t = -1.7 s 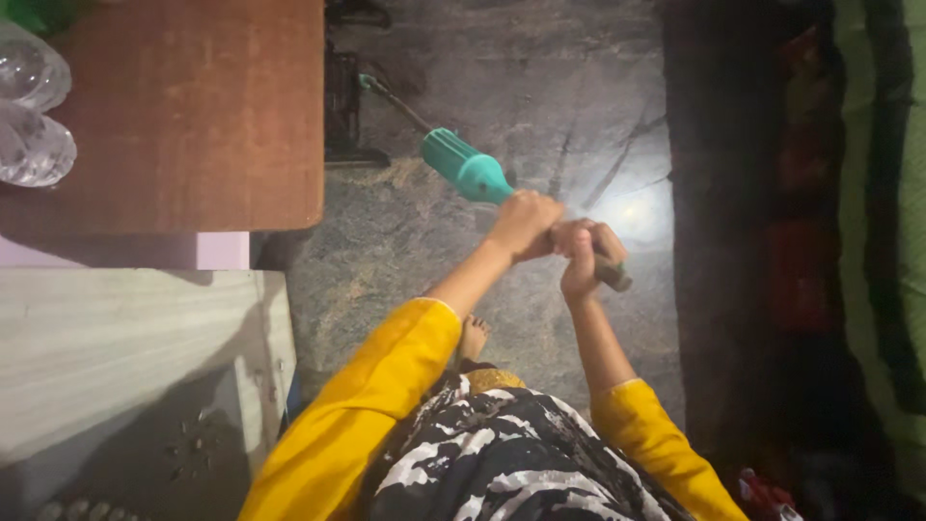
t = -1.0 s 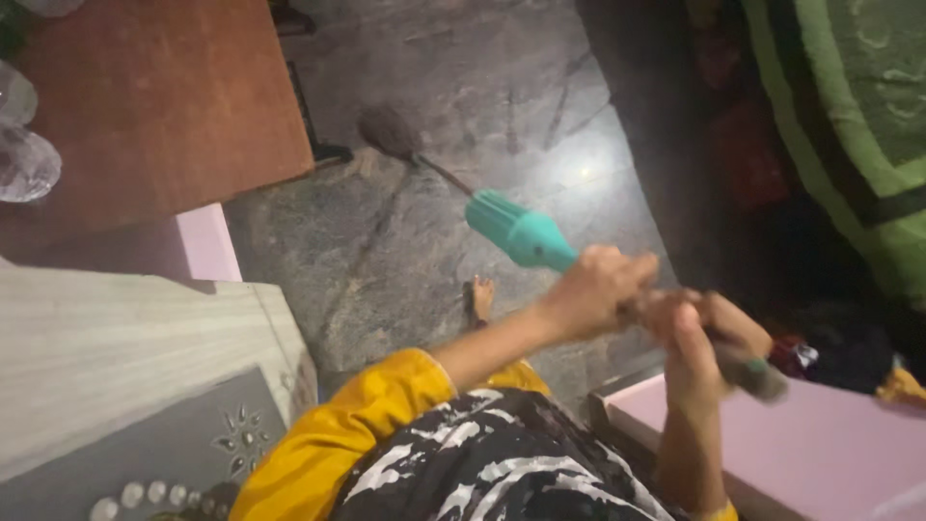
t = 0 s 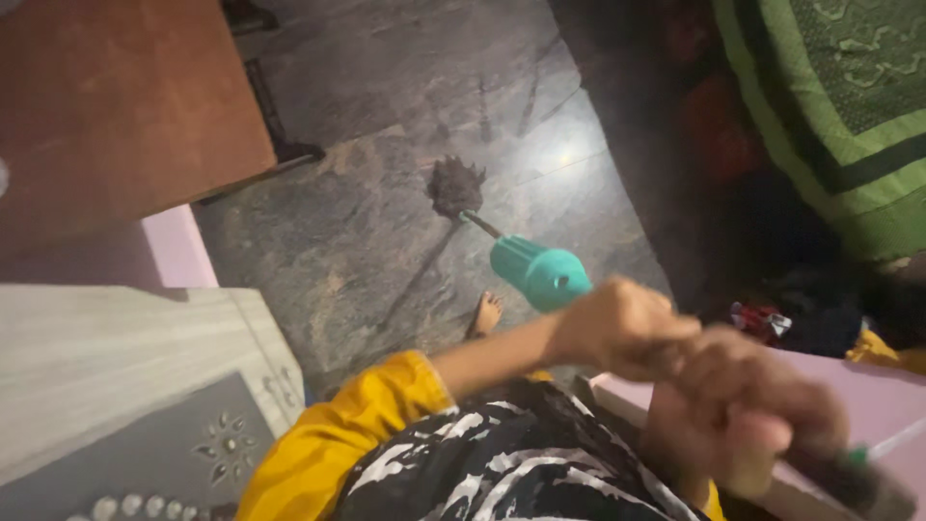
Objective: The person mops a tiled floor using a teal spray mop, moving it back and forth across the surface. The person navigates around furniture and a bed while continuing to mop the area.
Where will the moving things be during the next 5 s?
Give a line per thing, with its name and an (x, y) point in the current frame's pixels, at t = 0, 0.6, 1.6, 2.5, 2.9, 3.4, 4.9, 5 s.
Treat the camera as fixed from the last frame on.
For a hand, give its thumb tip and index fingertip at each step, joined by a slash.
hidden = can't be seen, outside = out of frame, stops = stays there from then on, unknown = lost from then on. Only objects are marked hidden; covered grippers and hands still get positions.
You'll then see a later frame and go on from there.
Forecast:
mop with teal wringer: (540, 272) (501, 124) (577, 289) (555, 102) (585, 192) (613, 295) (610, 224) (621, 256)
left hand: (682, 368)/(678, 343) (568, 189)/(556, 177) (649, 406)/(638, 396) (570, 186)/(577, 174) (623, 293)/(630, 277) (674, 436)/(669, 409) (627, 330)/(629, 317) (627, 361)/(641, 349)
right hand: (775, 433)/(755, 409) (556, 181)/(558, 197) (674, 482)/(669, 469) (562, 174)/(571, 187) (655, 297)/(644, 285) (775, 497)/(747, 489) (634, 339)/(646, 358) (658, 378)/(674, 400)

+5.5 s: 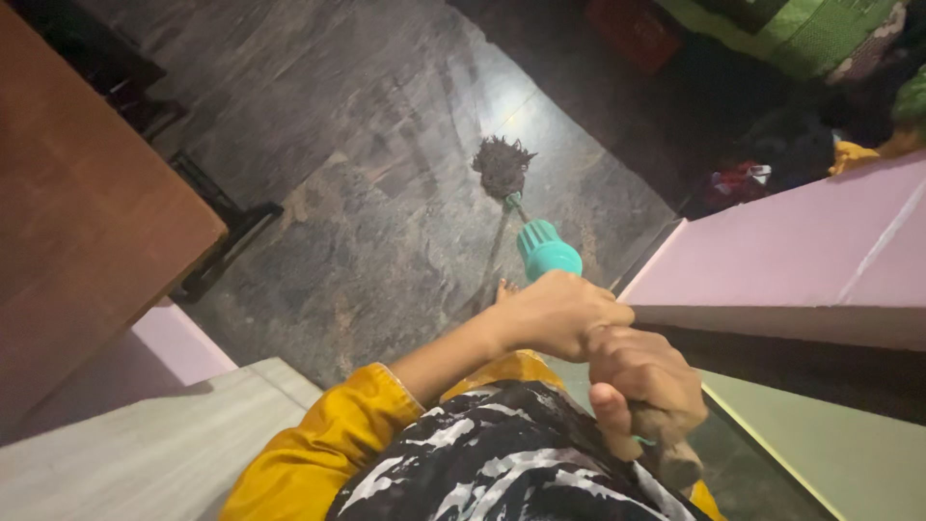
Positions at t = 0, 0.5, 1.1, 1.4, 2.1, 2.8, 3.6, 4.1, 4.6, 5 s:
mop with teal wringer: (548, 253) (544, 153) (545, 151) (530, 239) (577, 275) (518, 85) (588, 310) (575, 269) (549, 113) (537, 158)
left hand: (602, 343)/(608, 326) (563, 245)/(565, 235) (547, 236)/(540, 226) (565, 327)/(544, 319) (704, 385)/(688, 371) (586, 152)/(579, 142) (684, 431)/(669, 409) (669, 394)/(672, 371) (559, 213)/(561, 201) (561, 264)/(560, 253)
right hand: (604, 379)/(619, 399) (513, 269)/(543, 277) (491, 272)/(510, 272) (492, 390)/(529, 393) (866, 517)/(809, 463) (603, 147)/(595, 177) outside/(743, 520) outside/(727, 488) (524, 224)/(538, 237) (539, 290)/(552, 304)

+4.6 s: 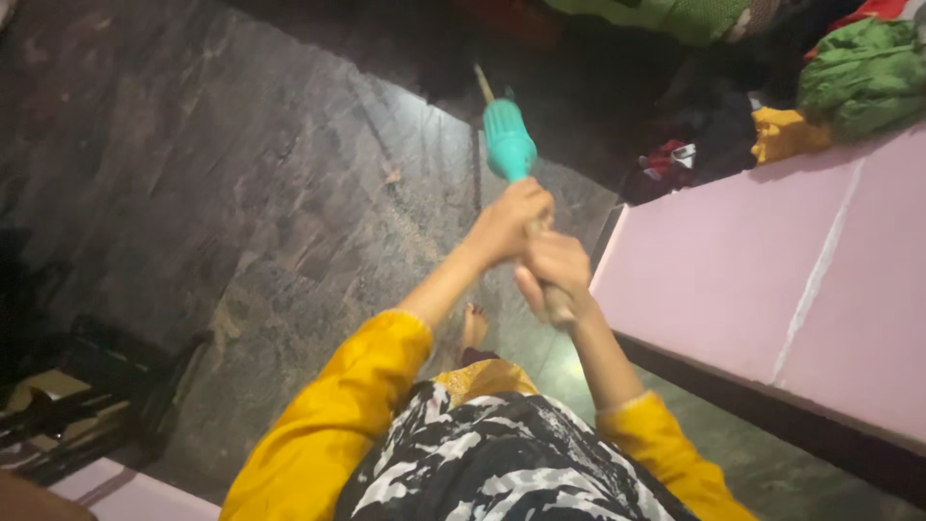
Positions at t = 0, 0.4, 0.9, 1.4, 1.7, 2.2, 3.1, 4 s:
mop with teal wringer: (508, 140) (509, 190) (574, 407) (604, 346) (586, 230) (542, 146) (629, 376) (619, 108)
left hand: (545, 229)/(544, 217) (562, 279)/(558, 269) (666, 499)/(652, 468) (702, 426)/(691, 407) (646, 317)/(644, 299) (567, 230)/(577, 214) (687, 482)/(687, 454) (607, 166)/(606, 156)
right hand: (518, 268)/(536, 277) (553, 333)/(571, 345) outside outside (701, 376)/(690, 382) (561, 261)/(579, 271) outside (552, 191)/(572, 201)

